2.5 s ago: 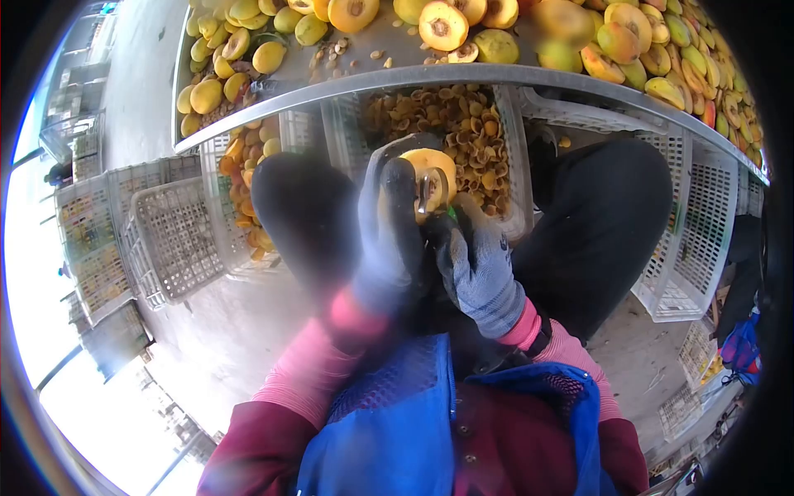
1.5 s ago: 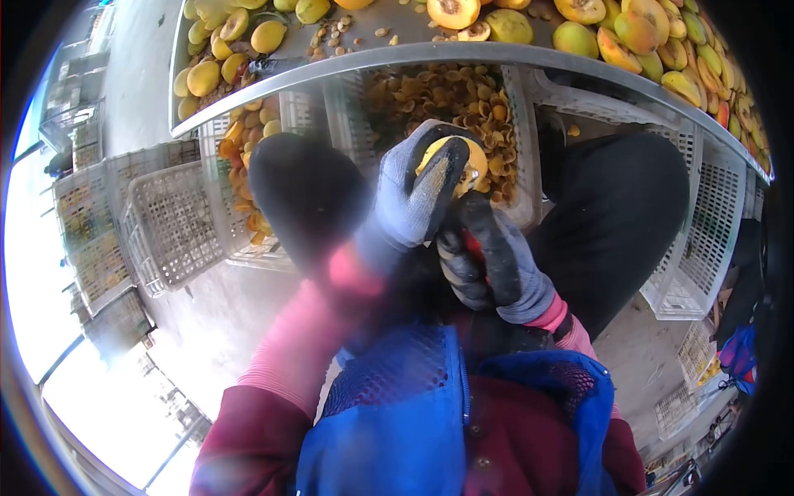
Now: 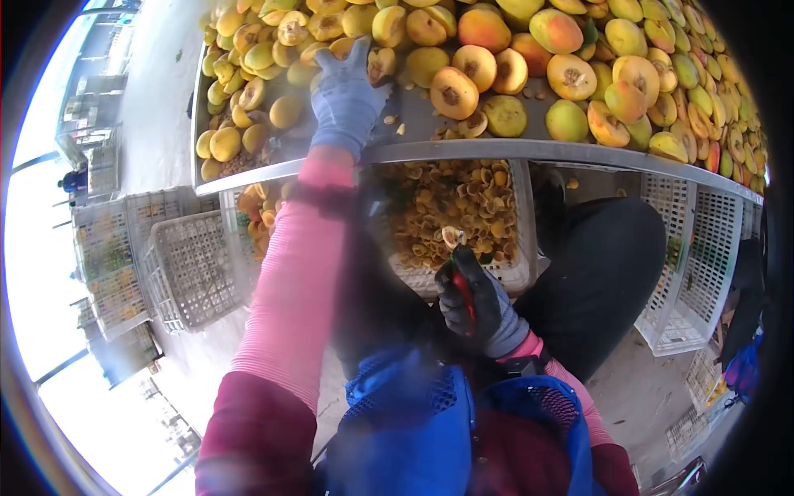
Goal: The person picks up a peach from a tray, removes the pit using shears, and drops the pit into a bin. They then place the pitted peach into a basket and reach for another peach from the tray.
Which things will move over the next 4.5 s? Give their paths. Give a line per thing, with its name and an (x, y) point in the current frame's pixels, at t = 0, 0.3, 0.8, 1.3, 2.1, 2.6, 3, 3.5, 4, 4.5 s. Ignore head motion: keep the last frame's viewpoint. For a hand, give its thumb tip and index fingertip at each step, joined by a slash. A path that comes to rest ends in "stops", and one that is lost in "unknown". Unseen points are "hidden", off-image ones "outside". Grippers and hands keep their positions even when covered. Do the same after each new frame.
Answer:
red and green pitting shears: (460, 275) (467, 269) (443, 271) (446, 283) (447, 313) (446, 317) (439, 331) (456, 313) (434, 319) (458, 271)
yellow peach half: (346, 53) (427, 169) (417, 241) (424, 258) (428, 270) (430, 276) (428, 292) (412, 279) (378, 270) hidden
peach pit with flesh: (453, 236) (461, 222) hidden hidden hidden hidden hidden hidden hidden hidden
peach pit with flesh: hidden hidden (424, 247) (431, 262) (441, 276) (436, 284) (431, 302) (451, 281) (419, 286) hidden
left hand: (385, 83)/(360, 49) (424, 161)/(392, 129) (398, 241)/(395, 218) (406, 256)/(406, 230) (434, 262)/(434, 239) (434, 269)/(440, 245) (422, 286)/(439, 259) (383, 258)/(410, 249) (361, 259)/(367, 235) (349, 110)/(321, 86)
right hand: (465, 248)/(444, 284) (478, 235)/(446, 278) (437, 282)/(436, 260) (435, 295)/(435, 278) (453, 290)/(433, 327) (454, 293)/(437, 331) (448, 305)/(439, 350) (462, 289)/(455, 335) (444, 295)/(427, 336) (461, 246)/(443, 274)

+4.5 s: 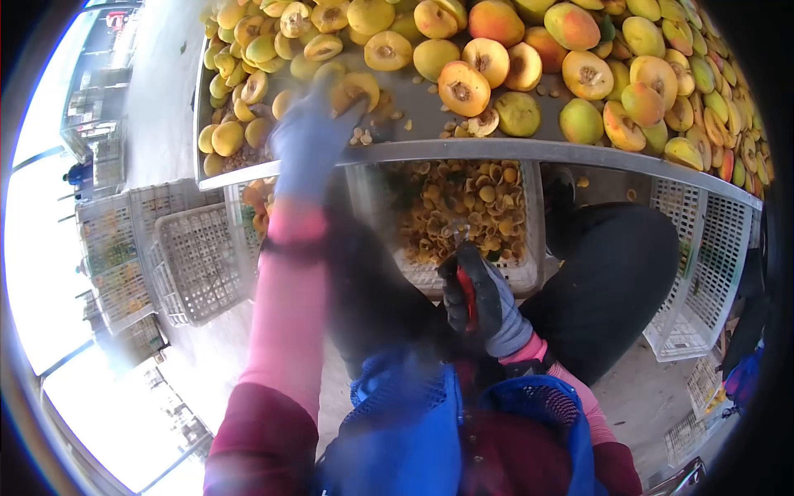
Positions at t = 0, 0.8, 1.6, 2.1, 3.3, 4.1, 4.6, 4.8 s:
red and green pitting shears: (464, 275) (455, 281) (450, 316) (446, 293) (442, 273) (451, 298) (448, 325) (448, 325)
yellow peach half: (355, 93) (439, 246) (446, 269) (250, 225) hidden hidden hidden hidden
yellow peach half: (388, 51) (388, 51) (388, 51) (388, 51) (387, 261) (427, 292) (435, 287) (438, 294)
left hand: (354, 105)/(324, 80) (428, 245)/(419, 223) (435, 257)/(451, 247) (261, 226)/(246, 217) (373, 240)/(396, 231) (424, 284)/(420, 258) (427, 271)/(434, 256) (421, 266)/(448, 267)
right hand: (468, 250)/(449, 277) (444, 297)/(455, 258) (456, 290)/(440, 333) (452, 272)/(436, 302) (434, 290)/(435, 263) (440, 317)/(451, 282) (446, 308)/(431, 321) (463, 301)/(448, 344)

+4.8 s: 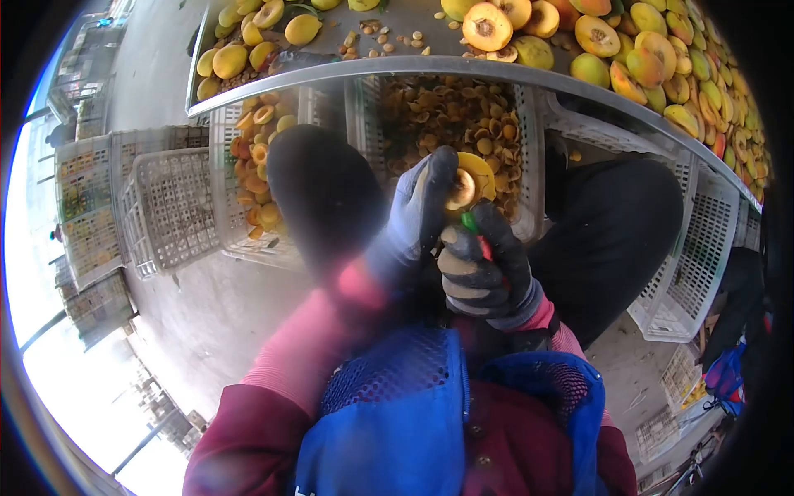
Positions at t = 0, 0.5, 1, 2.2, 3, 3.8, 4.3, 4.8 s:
red and green pitting shears: (473, 228) (474, 199) (480, 178) (494, 191) (457, 227) (454, 228) (456, 241) (458, 208)
yellow peach half: (466, 184) (239, 127) hidden hidden hidden hidden hidden hidden
left hand: (447, 156)/(468, 172) (246, 114)/(227, 104) outside (432, 199)/(441, 166) (417, 195)/(421, 171) (427, 198)/(424, 169) (437, 184)/(446, 180) (306, 83)/(276, 71)
right hand: (488, 202)/(473, 250) (481, 177)/(463, 208) (489, 145)/(465, 177) (477, 200)/(464, 189) (447, 245)/(452, 212) (444, 243)/(442, 221) (465, 218)/(449, 259) (468, 184)/(451, 212)

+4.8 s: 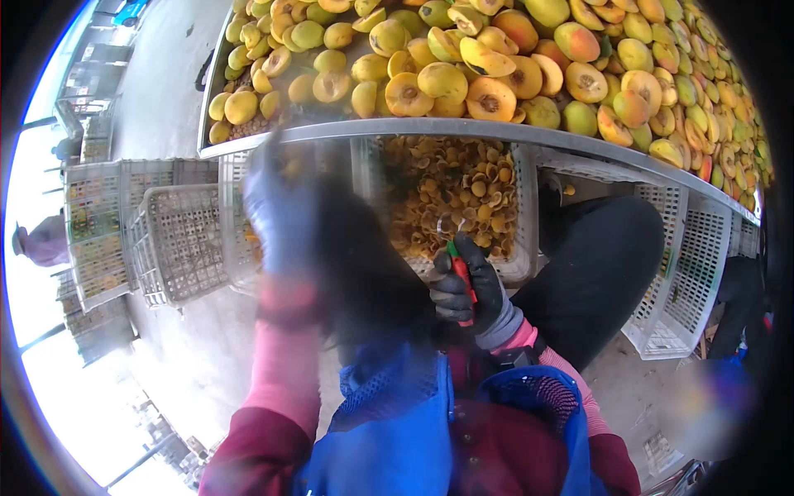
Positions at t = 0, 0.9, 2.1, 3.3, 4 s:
red and green pitting shears: (457, 260) (461, 223) hidden (454, 254) (467, 218)
yellow peach half: (408, 94) (430, 216) (446, 236) hidden hidden
yellow peach half: (368, 99) (368, 99) (368, 99) (368, 99) (440, 190)
left hand: (320, 148)/(291, 133) (407, 196)/(431, 200) (435, 237)/(432, 229) (311, 139)/(286, 121) (430, 177)/(439, 152)
right hand: (466, 238)/(450, 265) (457, 235)/(459, 214) (466, 282)/(467, 258) (462, 232)/(449, 263) (460, 240)/(451, 215)

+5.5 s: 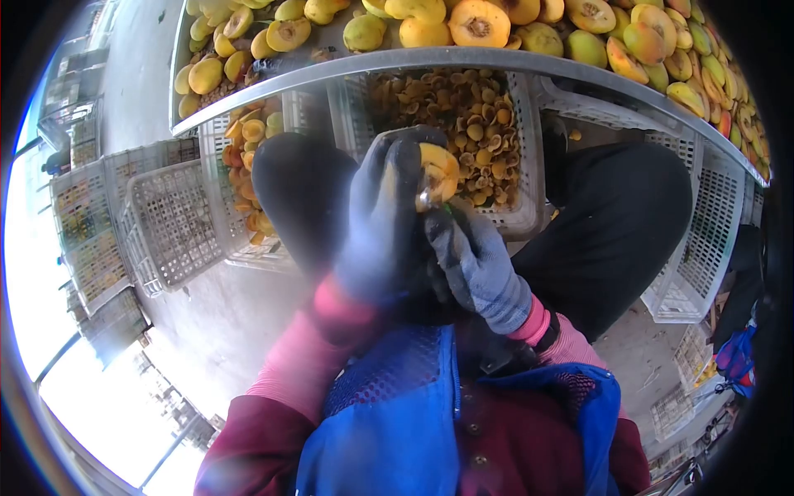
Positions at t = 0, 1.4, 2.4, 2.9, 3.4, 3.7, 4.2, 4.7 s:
red and green pitting shears: (444, 213) (451, 243) (449, 217) (457, 238) (448, 241) (449, 241) (485, 236) (486, 219)
yellow peach half: (431, 175) (429, 186) (435, 187) (438, 191) (439, 199) (442, 193) (335, 180) (249, 216)
left hand: (431, 184)/(427, 147) (439, 177)/(445, 167) (431, 164)/(443, 168) (453, 179)/(462, 175) (430, 174)/(459, 194) (413, 166)/(439, 168) (443, 201)/(428, 169) (239, 206)/(236, 191)
right hand: (435, 221)/(423, 206) (453, 211)/(440, 257) (446, 217)/(436, 230) (461, 207)/(451, 252) (458, 218)/(448, 257) (458, 219)/(455, 262) (495, 208)/(473, 248) (494, 184)/(468, 205)

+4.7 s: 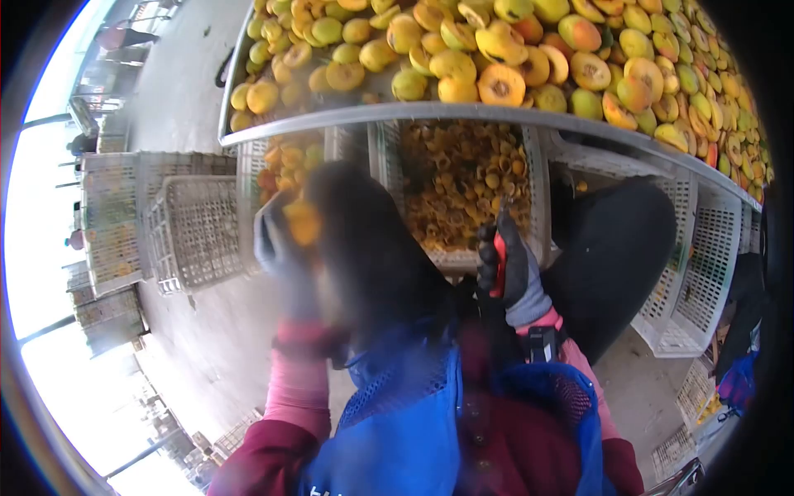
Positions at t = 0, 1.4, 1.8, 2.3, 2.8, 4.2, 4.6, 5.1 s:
red and green pitting shears: (500, 246) (477, 213) (485, 225) (486, 244) (484, 253) (487, 259) (493, 240) (470, 252)
yellow peach half: (345, 76) (464, 182) (479, 192) (478, 199) (469, 207) (484, 225) (443, 197) (464, 213)
left hand: (296, 210)/(293, 198) (449, 165)/(455, 158) (468, 172)/(472, 165) (477, 180)/(484, 175) (482, 193)/(488, 183) (468, 189)/(496, 202) (410, 171)/(447, 168) (463, 199)/(478, 192)
right hand: (507, 216)/(485, 234) (473, 226)/(478, 196) (479, 241)/(480, 221) (486, 235)/(471, 243) (489, 230)/(469, 266) (498, 242)/(496, 279) (495, 224)/(478, 240) (482, 241)/(462, 262)

